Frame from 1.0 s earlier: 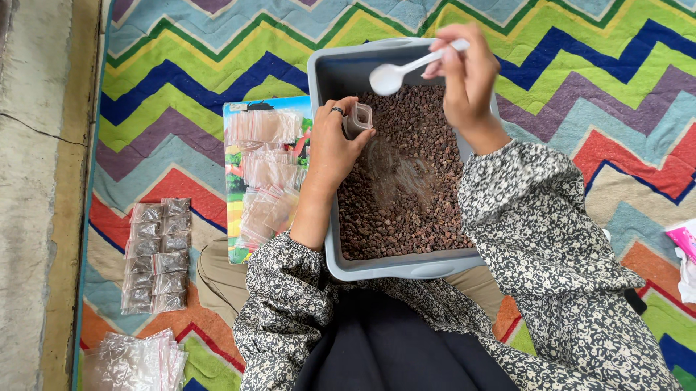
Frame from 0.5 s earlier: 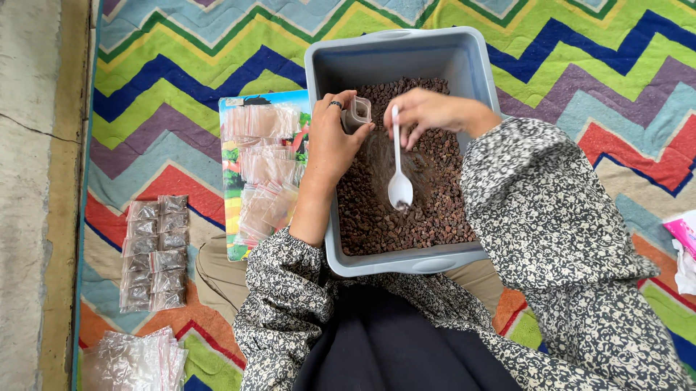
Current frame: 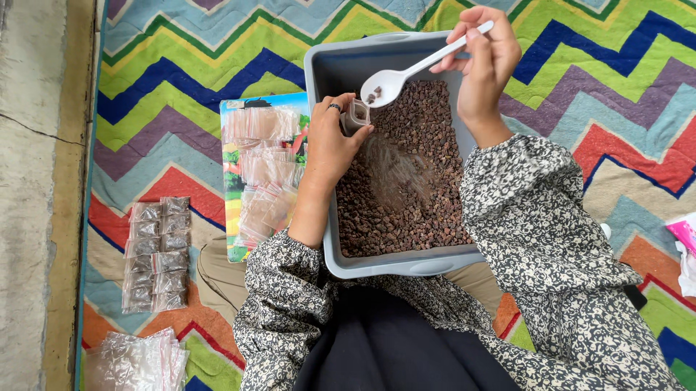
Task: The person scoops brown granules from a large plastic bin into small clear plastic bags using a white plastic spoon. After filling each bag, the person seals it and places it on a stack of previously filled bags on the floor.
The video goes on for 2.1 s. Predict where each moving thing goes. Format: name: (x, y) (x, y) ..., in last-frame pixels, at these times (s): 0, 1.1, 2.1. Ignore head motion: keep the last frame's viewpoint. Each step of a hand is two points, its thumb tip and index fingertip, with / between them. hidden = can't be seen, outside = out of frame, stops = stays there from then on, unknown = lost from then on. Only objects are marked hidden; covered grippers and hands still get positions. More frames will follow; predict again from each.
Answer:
white plastic spoon: (415, 68) (410, 174) (415, 72)
right hand: (471, 28)/(463, 22) (400, 134)/(398, 148) (470, 34)/(462, 25)

